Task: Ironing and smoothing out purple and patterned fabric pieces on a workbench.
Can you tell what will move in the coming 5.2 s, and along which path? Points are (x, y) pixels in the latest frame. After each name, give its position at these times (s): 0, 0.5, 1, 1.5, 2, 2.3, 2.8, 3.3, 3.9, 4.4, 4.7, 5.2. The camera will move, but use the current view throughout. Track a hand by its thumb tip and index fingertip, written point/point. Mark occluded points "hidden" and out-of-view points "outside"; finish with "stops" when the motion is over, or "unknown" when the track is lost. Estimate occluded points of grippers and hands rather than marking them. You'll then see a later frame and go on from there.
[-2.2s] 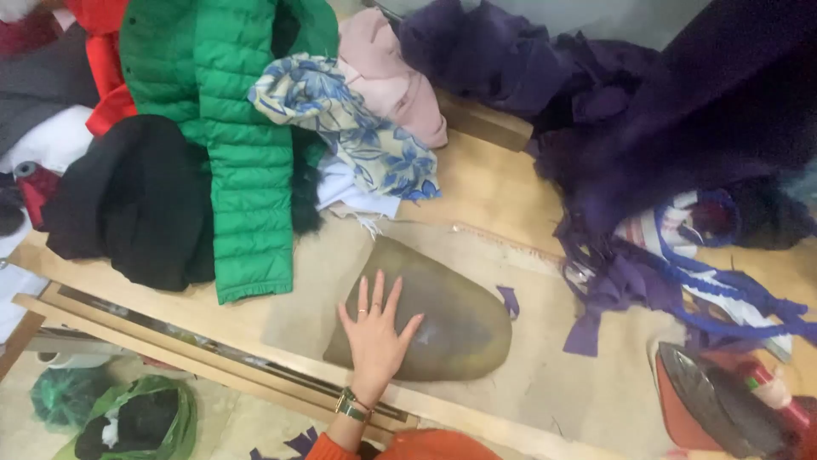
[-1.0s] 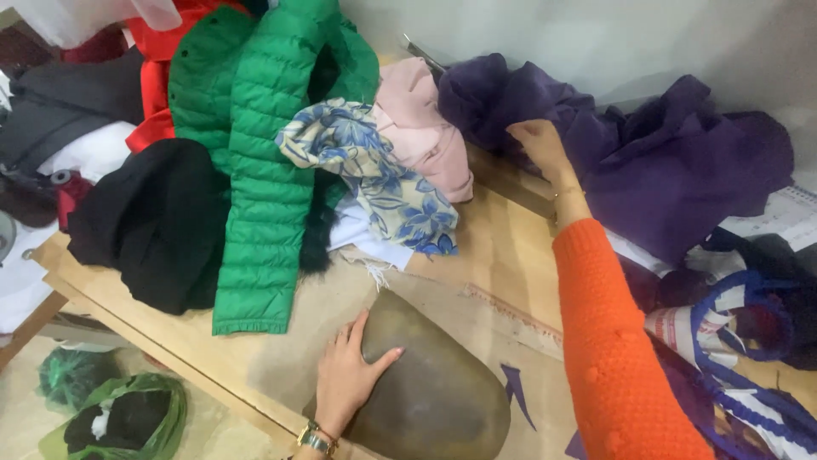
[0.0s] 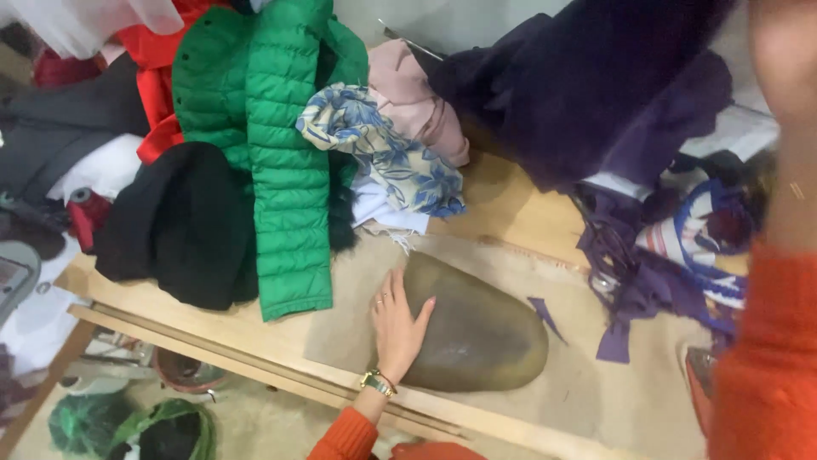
purple garment piece with white strip: (581, 83) (459, 257) (474, 255) (454, 263) (366, 252) (370, 243) (403, 257) (390, 249) (371, 255) stops
olive-brown pressing ham: (462, 326) (506, 385) stops
left hand: (431, 302)/(399, 272) (427, 264)/(421, 242) (461, 260)/(456, 259) (409, 331)/(413, 313) (305, 269)/(289, 254) (404, 324)/(396, 295) (388, 327)/(381, 295) (301, 325)/(298, 319) (414, 274)/(401, 264) (434, 229)/(430, 214) (405, 240)/(393, 226) (380, 402)/(379, 381)
right hand: (794, 44)/(736, 72) (535, 402)/(544, 369) (506, 366)/(515, 360) (383, 407)/(377, 390) (500, 301)/(502, 284) (496, 296)/(499, 273) (596, 409)/(609, 402) (555, 371)/(562, 357) (538, 349)/(558, 342) (548, 345)/(550, 343) (556, 289)/(558, 287) (555, 287)/(550, 290)

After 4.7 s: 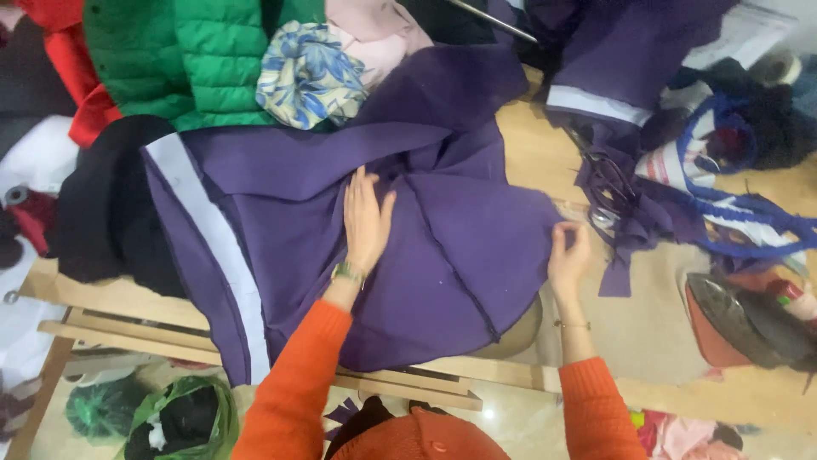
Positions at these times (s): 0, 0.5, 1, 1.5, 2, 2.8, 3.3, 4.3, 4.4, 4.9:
purple garment piece with white strip: (364, 224) (363, 218) (363, 228) (364, 236) (363, 232) (344, 214) (347, 227) stops
steam iron with red handle: (756, 326) (756, 326) (756, 326) (756, 326) (756, 326) (756, 326) (756, 326) (646, 364) (633, 360) (609, 347)
left hand: (397, 198)/(383, 185) (393, 362)/(388, 342) (386, 351)/(395, 351) (500, 334)/(503, 319) (475, 292)/(478, 259) (517, 320)/(521, 296) (531, 338)/(530, 310) (530, 341)/(527, 301) (526, 332)/(519, 293) (490, 296)/(484, 264)
right hand: (558, 230)/(561, 227) (557, 227)/(552, 230) (557, 230)/(556, 228) (543, 240)/(550, 221) (517, 313)/(522, 291) (520, 336)/(536, 318) (637, 335)/(660, 317) (663, 350)/(672, 319) (627, 349)/(640, 327) (597, 336)/(615, 321)

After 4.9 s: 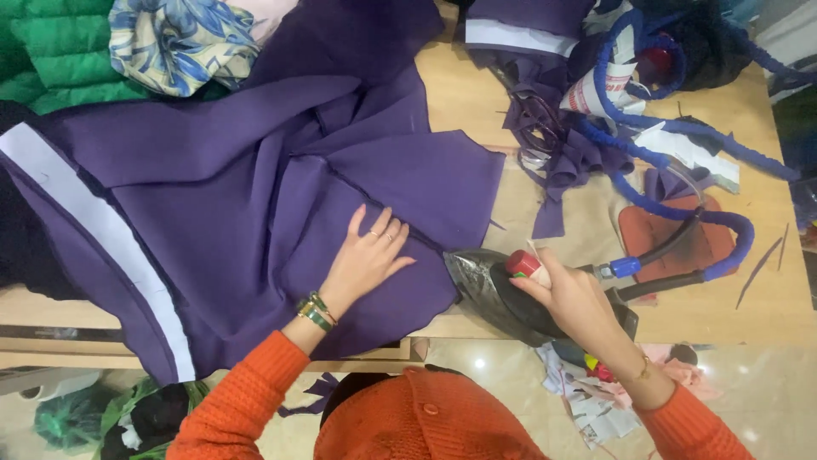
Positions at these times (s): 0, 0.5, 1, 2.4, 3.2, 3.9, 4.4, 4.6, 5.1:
steam iron with red handle: (530, 294) (473, 261) (417, 228) (515, 293) (462, 242) (507, 281) (645, 290) (705, 247) (696, 232)
left hand: (415, 259)/(406, 227) (361, 216)/(357, 190) (325, 185)/(334, 183) (410, 241)/(405, 208) (360, 294)/(345, 255) (396, 280)/(375, 242) (458, 293)/(455, 248) (460, 292)/(456, 250) (381, 305)/(367, 273)
right hand: (517, 285)/(536, 268) (447, 238)/(472, 222) (383, 198)/(412, 182) (499, 272)/(520, 253) (433, 223)/(458, 201) (486, 267)/(502, 243) (651, 263)/(641, 244) (707, 203)/(710, 199) (655, 186)/(663, 170)

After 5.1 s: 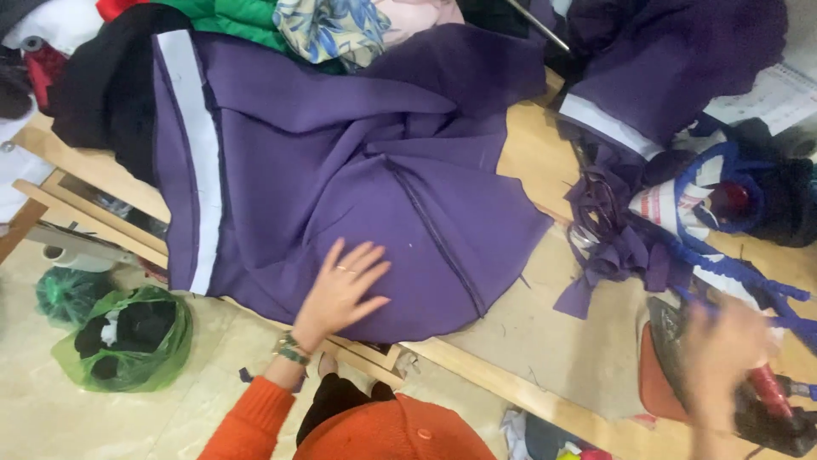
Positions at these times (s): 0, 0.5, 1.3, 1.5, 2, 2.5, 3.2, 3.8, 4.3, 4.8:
purple garment piece with white strip: (345, 179) (341, 181) (368, 211) (367, 207) (368, 208) (368, 219) stops
steam iron with red handle: (728, 377) (728, 377) (728, 377) (728, 377) (728, 377) (728, 377) (728, 377) (728, 377) (728, 377) (710, 360)
left hand: (390, 297)/(389, 263) (358, 279)/(354, 275) (417, 272)/(420, 228) (386, 240)/(372, 198) (347, 213)/(337, 217) (406, 291)/(414, 263) (409, 275)/(408, 235) (442, 315)/(463, 275) (465, 326)/(466, 286) (461, 321)/(466, 280)
right hand: (689, 304)/(703, 292) (500, 272)/(502, 280) (494, 304)/(514, 284) (400, 330)/(421, 312) (415, 334)/(419, 334) (489, 319)/(490, 313) (480, 303)/(488, 281) (457, 321)/(475, 293) (685, 365)/(701, 349) (706, 340)/(735, 347)

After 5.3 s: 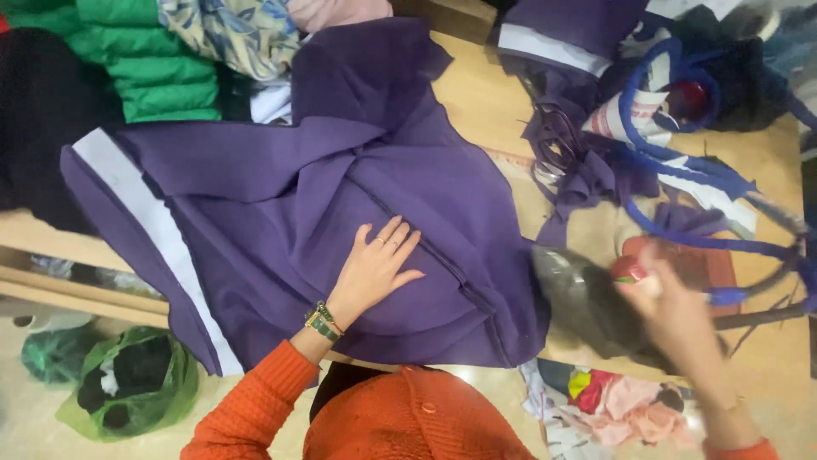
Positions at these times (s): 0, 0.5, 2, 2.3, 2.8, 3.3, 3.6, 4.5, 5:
purple garment piece with white strip: (332, 211) (332, 211) (332, 211) (332, 211) (332, 211) (332, 211) (332, 211) (342, 235) (339, 241)
steam iron with red handle: (613, 304) (498, 295) (374, 202) (370, 190) (531, 338) (681, 299) (694, 290) (689, 299) (689, 299)
left hand: (424, 271)/(416, 231) (399, 247)/(388, 209) (283, 144)/(301, 142) (258, 148)/(265, 136) (423, 281)/(427, 235) (422, 283)/(427, 239) (384, 252)/(383, 221) (49, 136)/(34, 138) (251, 256)/(256, 219)
right hand: (622, 287)/(639, 257) (489, 288)/(523, 277) (357, 177)/(394, 158) (350, 155)/(382, 139) (528, 325)/(560, 306) (696, 262)/(697, 261) (726, 258)/(717, 261) (459, 214)/(460, 204) (466, 194)/(458, 163)

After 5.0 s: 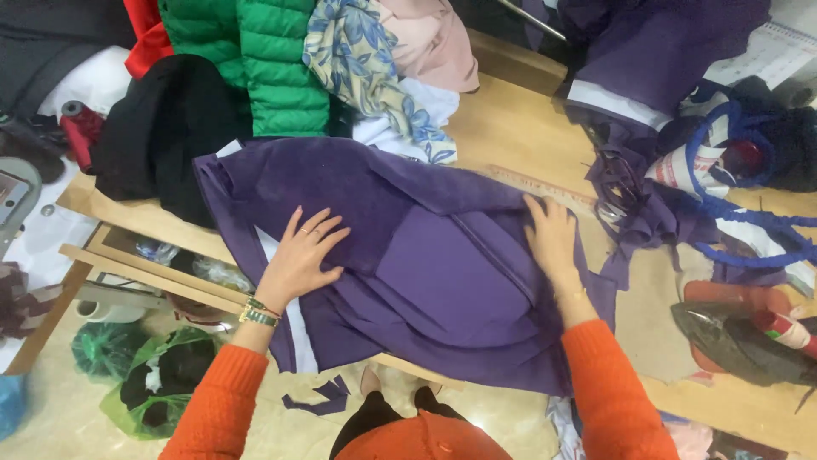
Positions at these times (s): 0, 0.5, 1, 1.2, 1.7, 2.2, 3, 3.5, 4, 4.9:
purple garment piece with white strip: (402, 262) (349, 288) (435, 226) (422, 239) (414, 247) (420, 251) (425, 244) (432, 252) (424, 249) (424, 252)
left hand: (338, 264)/(349, 231) (183, 403)/(122, 340) (307, 31)/(308, 7) (387, 52)/(385, 40) (388, 202)/(385, 200) (432, 167)/(428, 166) (435, 287)/(439, 255) (440, 283)/(437, 263) (407, 236)/(381, 212) (437, 245)/(422, 205)
right hand: (531, 227)/(527, 199) (639, 311)/(642, 297) (709, 249)/(701, 241) (624, 231)/(629, 229) (535, 321)/(543, 307) (557, 341)/(561, 339) (461, 336)/(466, 336) (515, 328)/(515, 321) (516, 228)/(518, 232) (494, 219)/(494, 197)

